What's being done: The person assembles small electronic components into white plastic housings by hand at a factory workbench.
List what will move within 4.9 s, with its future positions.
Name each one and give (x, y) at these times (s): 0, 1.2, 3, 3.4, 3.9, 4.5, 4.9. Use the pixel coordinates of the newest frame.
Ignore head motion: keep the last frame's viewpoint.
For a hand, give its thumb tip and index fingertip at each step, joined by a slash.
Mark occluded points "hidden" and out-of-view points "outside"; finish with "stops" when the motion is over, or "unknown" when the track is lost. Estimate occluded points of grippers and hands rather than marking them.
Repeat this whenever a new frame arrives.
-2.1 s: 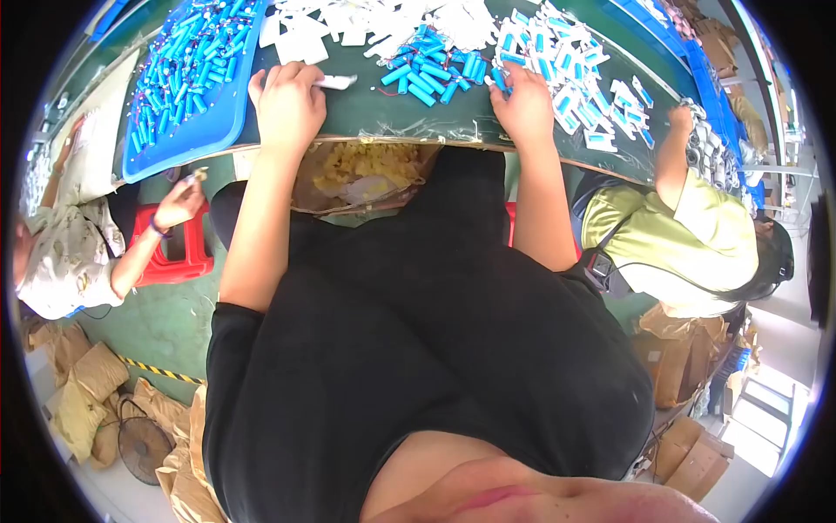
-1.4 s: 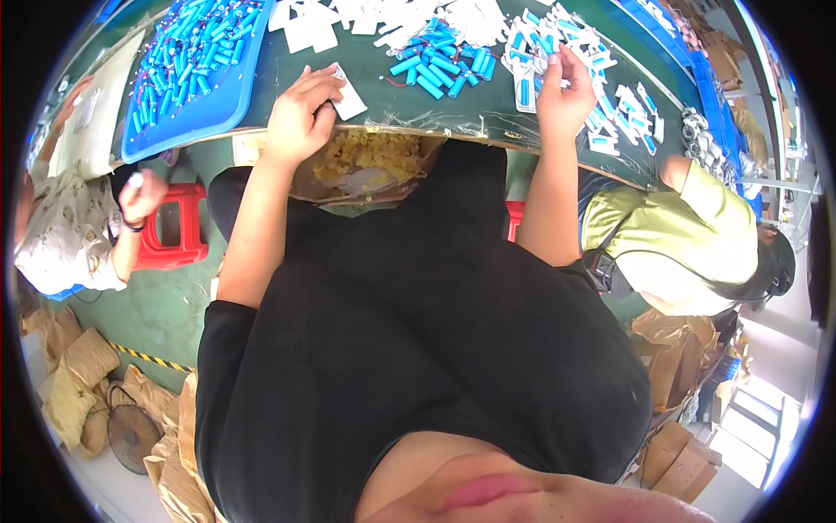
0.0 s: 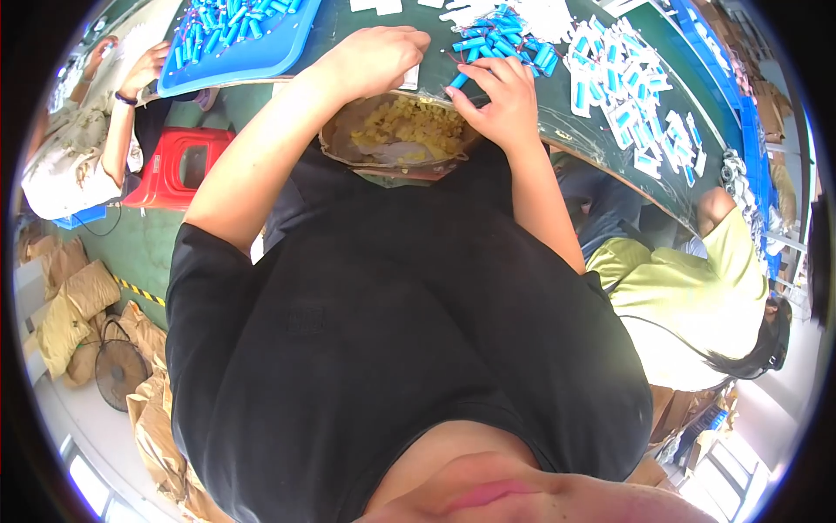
white plastic housing: (410, 77) (421, 63) hidden hidden hidden hidden hidden
blue battery with wires: (461, 78) (422, 70) hidden hidden hidden hidden hidden
blue battery with wires: hidden hidden hidden (448, 88) (449, 82) (412, 59) (402, 72)
yellow tape backing scrap: hidden hidden hidden hidden hidden (367, 30) (375, 146)
left hand: (393, 62)/(405, 58) (349, 131)/(353, 112) (383, 80)/(389, 76) (388, 69)/(395, 63) (391, 72)/(398, 61) (355, 43)/(354, 41) (368, 139)/(367, 140)
right hand: (452, 91)/(464, 71) (421, 98)/(423, 71) (557, 28)/(556, 13) (446, 64)/(433, 58) (446, 91)/(460, 70) (414, 76)/(411, 57) (400, 95)/(397, 71)

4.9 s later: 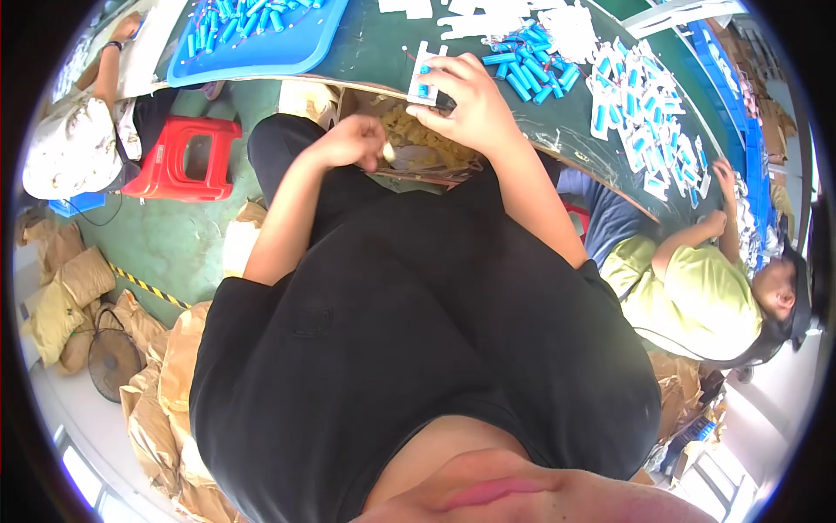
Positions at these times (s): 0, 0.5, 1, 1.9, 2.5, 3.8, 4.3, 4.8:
left hand: (381, 144)/(380, 145) (454, 107)/(463, 114) (464, 33)/outside (415, 87)/(413, 83) (405, 82)/(411, 78) (421, 71)/(424, 64) (407, 79)/(417, 77) (417, 63)/(422, 60)
right hand: (421, 105)/(420, 80) (638, 102)/(660, 101) (543, 74)/(547, 67) (518, 39)/(513, 37) (515, 15)/(521, 2) (455, 78)/(464, 55) (462, 75)/(468, 55) (466, 80)/(474, 59)

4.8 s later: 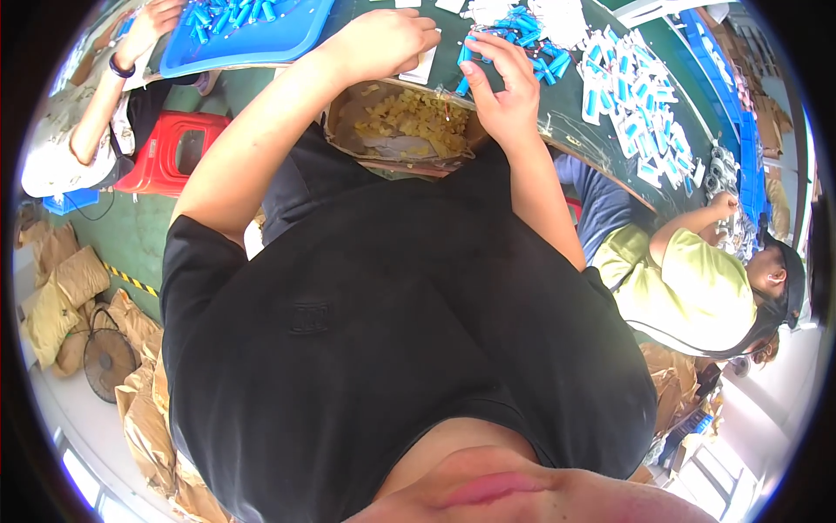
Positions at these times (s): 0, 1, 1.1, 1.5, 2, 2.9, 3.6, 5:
blue battery with wires: (466, 51) (440, 49) (430, 54) (424, 69) hidden hidden hidden hidden
blue battery with wires: (464, 85) (464, 85) (464, 85) (464, 85) (464, 85) (479, 74) (451, 67) (576, 67)
white plastic housing: hidden hidden hidden hidden hidden (417, 53) (420, 75) (580, 63)
yellow tape backing scrap: hidden (386, 13) (358, 39) (357, 112) hidden hidden hidden hidden
left hand: (413, 49)/(418, 47) (388, 20)/(387, 17) (347, 32)/(354, 36) (348, 118)/(348, 110) (456, 21)/(472, 15) (400, 67)/(422, 57) (404, 61)/(406, 59) (378, 117)/(390, 114)
right hand: (460, 66)/(469, 45) (441, 63)/(438, 45) (434, 67)/(427, 52) (423, 98)/(419, 71) (657, 100)/(672, 96) (477, 78)/(479, 64) (454, 75)/(453, 54) (564, 83)/(586, 68)

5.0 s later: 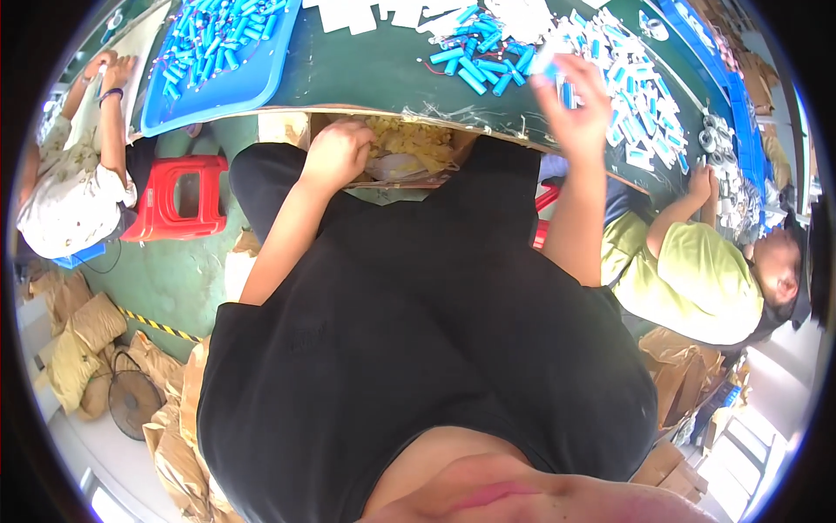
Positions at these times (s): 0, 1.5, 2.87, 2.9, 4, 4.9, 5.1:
white plastic housing: hidden hidden (380, 100) (380, 99) (376, 82) hidden hidden
left hand: (357, 144)/(369, 138) outside (362, 92)/(361, 91) (362, 91)/(362, 91) (329, 153)/(333, 152) (391, 87)/(415, 89) (418, 16)/(423, 10)
right hand: (533, 80)/(553, 60) (518, 61)/(517, 66) (415, 84)/(388, 57) (413, 85)/(387, 59) (400, 105)/(379, 90) (608, 82)/(620, 67) (607, 71)/(628, 62)

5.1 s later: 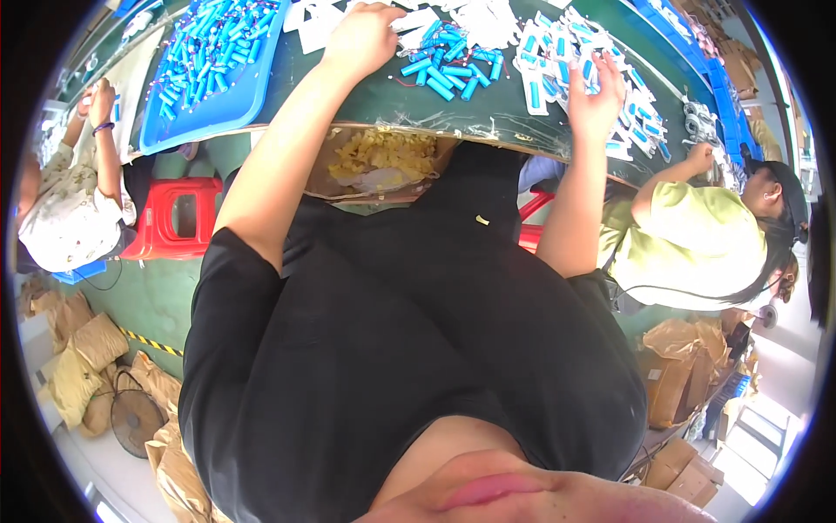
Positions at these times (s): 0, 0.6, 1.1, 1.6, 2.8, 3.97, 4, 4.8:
white plastic housing: hidden hidden hidden (364, 64) (360, 98) (348, 89) stops
blue battery with wires: hidden hidden hidden hidden (407, 64) (375, 62) (369, 65) (353, 92)
yellow tape backing scrap: hidden hidden hidden hidden hidden (335, 70) (326, 72) (320, 101)
left hand: (387, 33)/(392, 27) (380, 36)/(380, 29) (337, 38)/(342, 27) (343, 76)/(359, 63) (347, 92)/(344, 90) (326, 79)/(325, 76) (319, 75)/(318, 74) (306, 104)/(308, 104)
right hand: (573, 66)/(592, 55) (444, 90)/(445, 79) (488, 78)/(487, 64) (501, 50)/(496, 40) (417, 64)/(407, 51) (382, 71)/(372, 57) (379, 73)/(366, 61) (366, 114)/(348, 102)

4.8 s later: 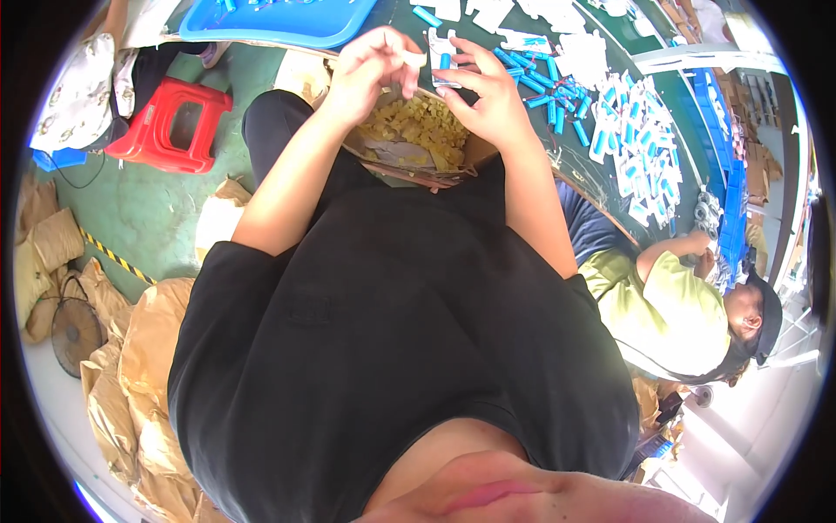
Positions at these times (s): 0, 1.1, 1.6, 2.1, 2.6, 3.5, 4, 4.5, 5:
white plastic housing: (443, 59) (443, 58) (450, 61) (636, 123) hidden hidden hidden hidden hidden
blue battery with wires: (444, 64) (441, 58) (445, 69) (631, 132) hidden hidden hidden hidden hidden
blue battery with wires: (427, 16) (427, 16) (427, 16) (431, 24) (437, 44) hidden hidden hidden hidden
left hand: (398, 55)/(401, 56) (435, 74)/(447, 33) (408, 50)/(431, 18) (419, 36)/(429, 13) (425, 38)/(436, 33) (435, 84)/(449, 65) (424, 88)/(437, 69) (442, 12)/outside outside
right hand: (446, 91)/(436, 72) (444, 87)/(431, 63) (447, 97)/(438, 79) (621, 121)/(640, 114) (445, 64)/(453, 24) unknown

